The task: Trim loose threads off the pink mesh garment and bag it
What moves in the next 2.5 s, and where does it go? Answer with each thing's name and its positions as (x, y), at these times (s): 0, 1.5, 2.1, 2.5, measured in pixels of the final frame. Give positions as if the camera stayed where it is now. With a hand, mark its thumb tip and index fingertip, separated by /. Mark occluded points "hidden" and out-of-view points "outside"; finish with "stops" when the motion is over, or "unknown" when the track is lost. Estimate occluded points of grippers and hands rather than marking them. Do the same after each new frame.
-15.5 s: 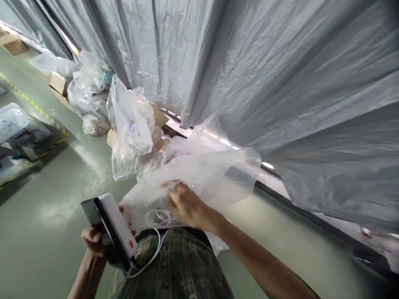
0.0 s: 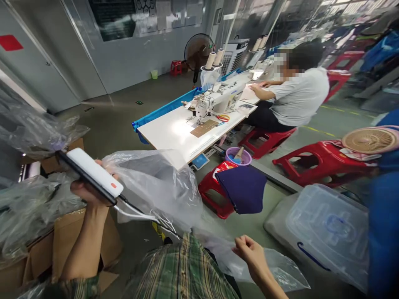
black phone with white power bank and cable: (90, 176) hidden (330, 238) (394, 221)
large clear plastic bag: (159, 189) (135, 190) stops
small clear bag with purple fabric: (252, 266) (215, 221) (273, 223) (338, 226)
right hand: (235, 237)/(247, 247) (234, 245)/(227, 238) outside/(358, 236) outside/(398, 215)

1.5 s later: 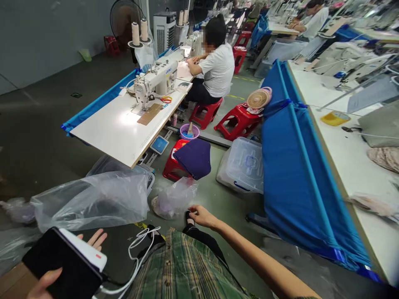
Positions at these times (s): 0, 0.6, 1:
black phone with white power bank and cable: hidden (239, 181) (268, 152)
small clear bag with purple fabric: (175, 199) (210, 184) (243, 170)
right hand: (190, 213)/(185, 209) (276, 213)/(252, 172) (271, 169)/(270, 147)

